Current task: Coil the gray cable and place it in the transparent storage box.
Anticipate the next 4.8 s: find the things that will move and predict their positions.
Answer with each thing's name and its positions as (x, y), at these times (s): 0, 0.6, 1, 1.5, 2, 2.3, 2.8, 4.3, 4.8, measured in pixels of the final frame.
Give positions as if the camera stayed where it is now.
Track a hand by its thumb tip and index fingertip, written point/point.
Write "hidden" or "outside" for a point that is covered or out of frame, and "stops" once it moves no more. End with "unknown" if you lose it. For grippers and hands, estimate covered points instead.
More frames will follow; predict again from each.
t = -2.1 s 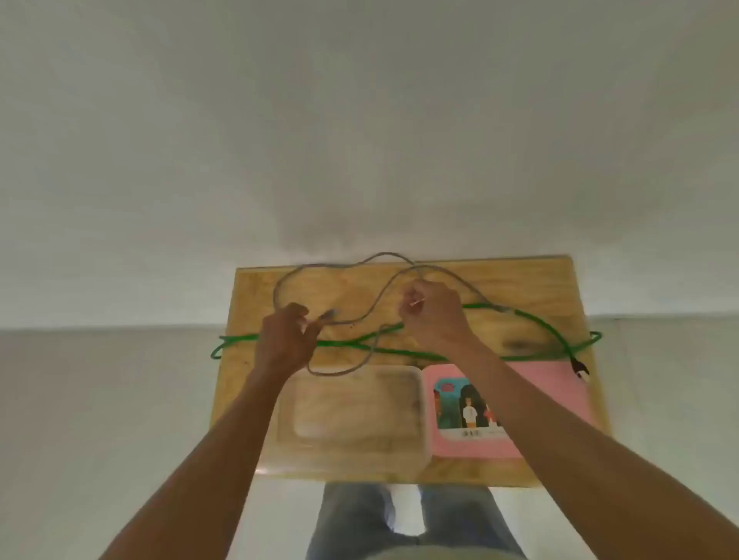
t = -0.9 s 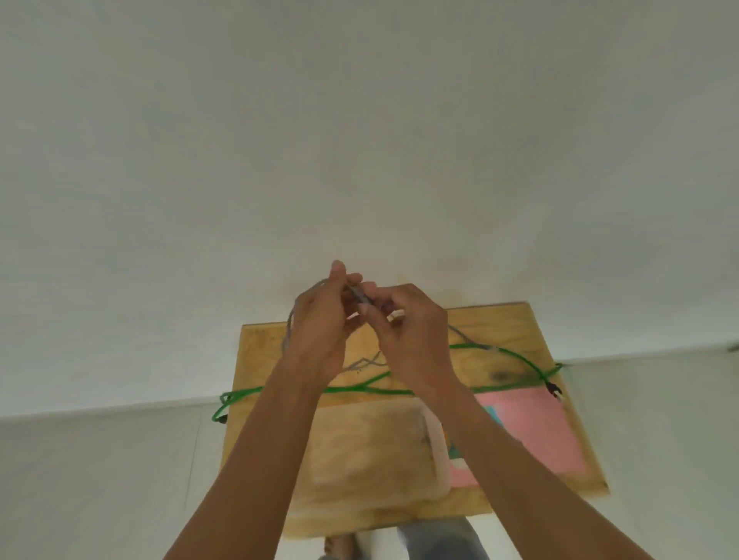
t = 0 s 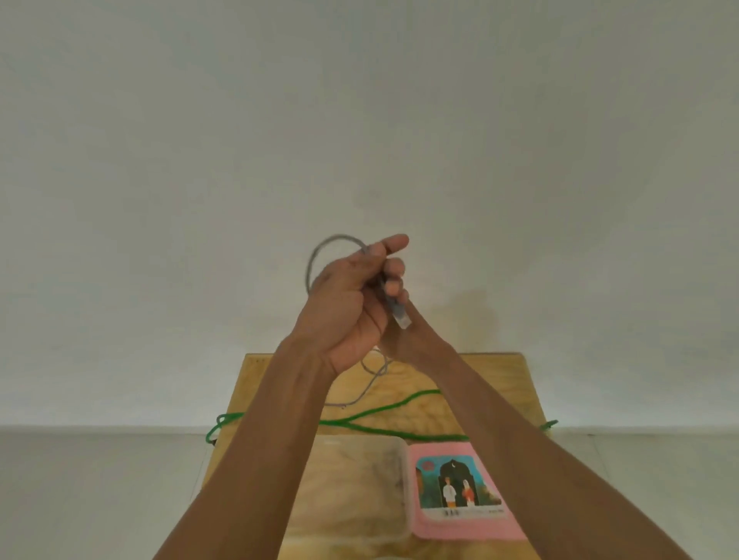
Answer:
gray cable: (372, 335) (363, 340) (329, 341) (369, 349) (338, 327) (331, 321) (361, 332) (335, 274) (344, 312)
left hand: (383, 249)/(409, 244) (365, 246)/(385, 240) (327, 267)/(345, 266) (339, 273)/(382, 327) (337, 273)/(361, 275) (339, 283)/(360, 284) (358, 289)/(399, 301) (320, 229)/(362, 233) (349, 270)/(384, 302)
right hand: (367, 310)/(348, 294) (352, 316)/(352, 333) (333, 338)/(333, 348) (349, 280)/(349, 266) (355, 326)/(338, 331) (369, 336)/(346, 325) (360, 280)/(358, 278) (346, 315)/(335, 337) (358, 265)/(358, 255)

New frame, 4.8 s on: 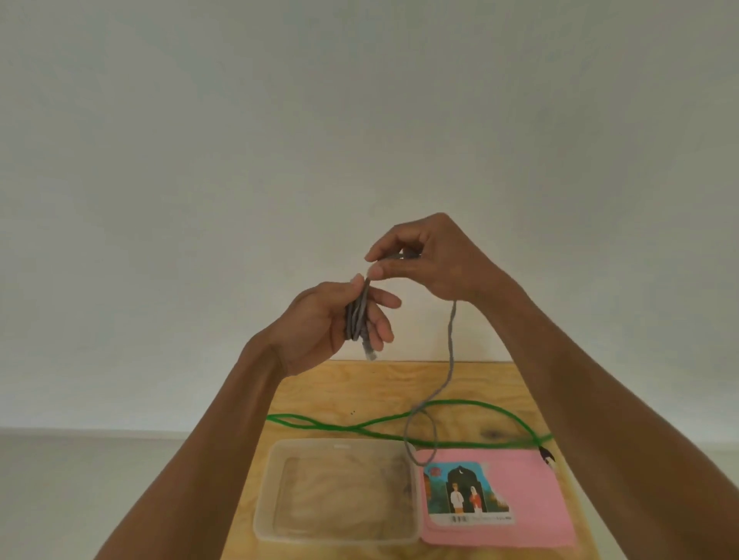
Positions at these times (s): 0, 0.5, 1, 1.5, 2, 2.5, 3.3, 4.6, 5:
gray cable: (358, 314) (354, 276) (363, 317) (365, 284) (339, 296) (371, 299) (331, 265) (370, 280) (373, 290)
left hand: (363, 275)/(396, 305) (341, 233)/(384, 248) (355, 259)/(399, 303) (373, 264)/(402, 269) (352, 277)/(366, 296) (371, 259)/(408, 288) (347, 264)/(361, 285) (348, 226)/(369, 264) (343, 237)/(345, 285)
right hand: (372, 270)/(372, 261) (349, 319)/(339, 332) (371, 293)/(363, 287) (367, 305)/(361, 318) (369, 287)/(358, 284) (381, 280)/(371, 291) (356, 322)/(366, 300) (390, 242)/(374, 250) (381, 252)/(364, 261)

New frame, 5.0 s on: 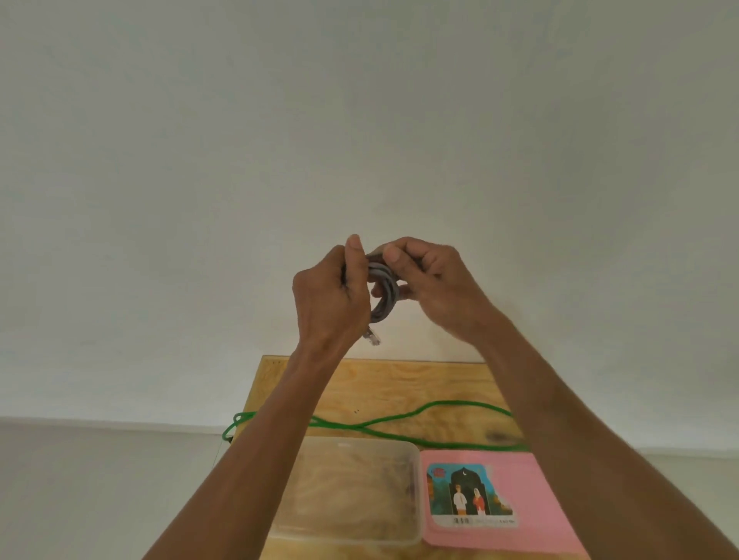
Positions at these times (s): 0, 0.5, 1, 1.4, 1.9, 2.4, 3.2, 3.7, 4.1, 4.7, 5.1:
gray cable: (379, 290) (381, 287) (366, 287) (362, 287) (353, 285) (348, 289) (348, 303) (369, 313) (369, 315) (369, 330) (372, 328)
left hand: (350, 236)/(350, 284) (354, 232)/(356, 282) (335, 237)/(336, 288) (329, 233)/(332, 283) (319, 238)/(326, 287) (317, 243)/(327, 286) (329, 246)/(317, 298) (357, 252)/(349, 306) (352, 253)/(342, 306) (362, 267)/(346, 324) (357, 271)/(348, 324)
right hand: (387, 252)/(370, 261) (383, 251)/(373, 250) (363, 284)/(350, 266) (360, 304)/(365, 261) (364, 294)/(368, 287) (349, 293)/(371, 268) (385, 283)/(386, 282) (377, 295)/(368, 289) (384, 299)/(365, 311) (368, 324)/(364, 341) (363, 338)/(370, 325)

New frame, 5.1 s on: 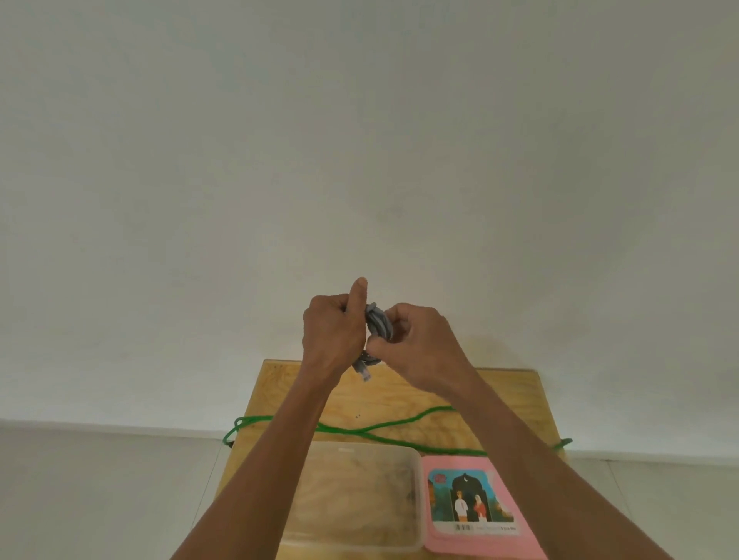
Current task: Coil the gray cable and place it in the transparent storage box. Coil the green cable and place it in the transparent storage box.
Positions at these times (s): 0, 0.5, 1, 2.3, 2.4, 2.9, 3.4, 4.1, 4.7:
gray cable: (375, 333) (361, 326) (361, 330) (313, 392) (306, 404) (310, 478) (300, 476) stops
left hand: (361, 276)/(351, 328) (351, 267)/(348, 323) (345, 292)/(353, 324) (298, 347)/(314, 376) (293, 357)/(308, 386) (281, 448)/(285, 432) (284, 456)/(285, 434) (278, 447)/(278, 427) (305, 406)/(309, 398)
right hand: (367, 343)/(373, 330) (367, 326)/(370, 327) (369, 328)/(371, 328) (328, 387)/(332, 369) (322, 397)/(326, 382) (321, 470)/(328, 463) (307, 474)/(308, 472) (318, 456)/(320, 456) (378, 414)/(375, 411)

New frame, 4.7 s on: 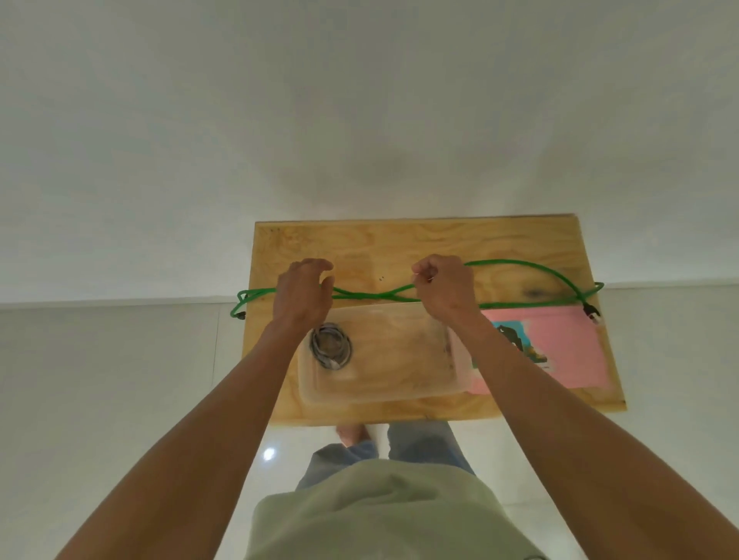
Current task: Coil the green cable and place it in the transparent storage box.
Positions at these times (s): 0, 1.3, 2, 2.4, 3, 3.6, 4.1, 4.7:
green cable with black plugs: (406, 288) (334, 191) outside outside outside (617, 84) (679, 1) outside
left hand: (329, 276)/(329, 265) (275, 199)/(271, 208) outside (545, 113)/(534, 177) (520, 44)/(548, 102) outside outside outside
right hand: (418, 277)/(414, 275) (407, 192)/(406, 195) (379, 218)/(372, 199) (580, 37)/(567, 51) outside outside/(492, 50) (519, 21)/(505, 2) outside

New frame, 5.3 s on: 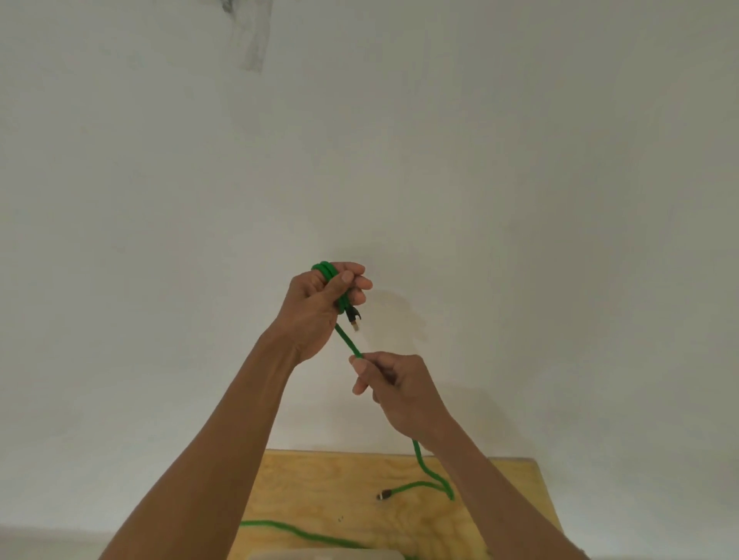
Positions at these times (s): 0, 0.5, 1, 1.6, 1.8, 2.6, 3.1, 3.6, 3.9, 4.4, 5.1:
green cable with black plugs: (341, 314) (368, 345) (379, 320) (357, 322) (369, 355) (356, 314) (365, 370) (360, 375) (373, 366) (337, 340) (346, 339)
left hand: (349, 276)/(363, 274) (367, 305)/(393, 360) (389, 289)/(411, 304) (368, 313)/(374, 343) (374, 306)/(393, 362) (374, 295)/(381, 302) (360, 320)/(390, 380) (353, 301)/(385, 374) (349, 299)/(375, 356) (302, 301)/(326, 344) (314, 303)/(331, 343)
right hand: (360, 359)/(351, 369) (368, 325)/(375, 310) (380, 356)/(373, 374) (378, 351)/(376, 334) (373, 335)/(387, 322) (366, 368)/(355, 374) (364, 359)/(368, 344) (357, 337)/(381, 336) (364, 326)/(382, 330) (354, 335)/(345, 329) (344, 334)/(350, 339)

